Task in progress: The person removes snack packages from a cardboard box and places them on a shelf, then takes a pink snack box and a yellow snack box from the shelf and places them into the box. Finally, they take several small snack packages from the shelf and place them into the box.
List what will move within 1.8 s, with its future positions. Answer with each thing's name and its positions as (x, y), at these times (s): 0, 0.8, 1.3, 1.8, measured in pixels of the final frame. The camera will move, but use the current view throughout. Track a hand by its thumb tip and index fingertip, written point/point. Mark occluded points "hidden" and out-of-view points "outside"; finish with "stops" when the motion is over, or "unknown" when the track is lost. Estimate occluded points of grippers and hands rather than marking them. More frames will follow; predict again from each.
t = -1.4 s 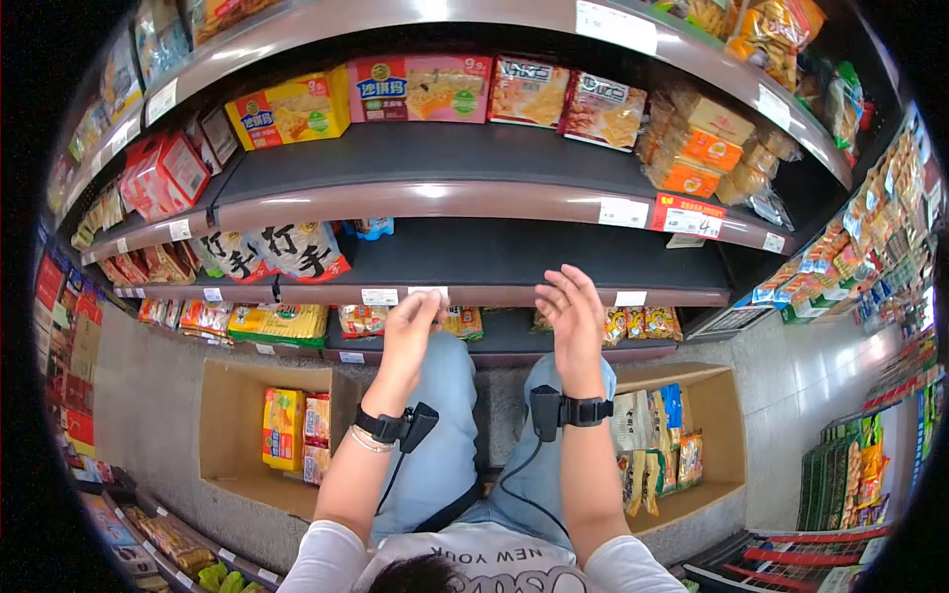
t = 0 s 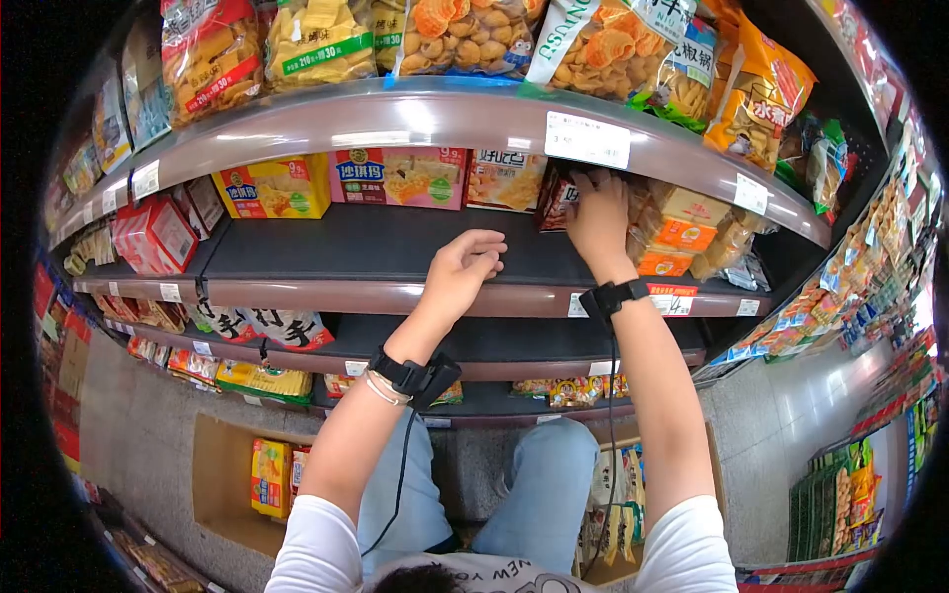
dark red snack box: (572, 199) (570, 195) (579, 198) (542, 242)
left hand: (495, 251)/(502, 238) (476, 257)/(483, 247) (484, 270)/(490, 258) (378, 413)/(382, 396)
right hand: (578, 204)/(578, 172) (579, 189)/(579, 161) (570, 201)/(588, 180) (464, 394)/(467, 378)

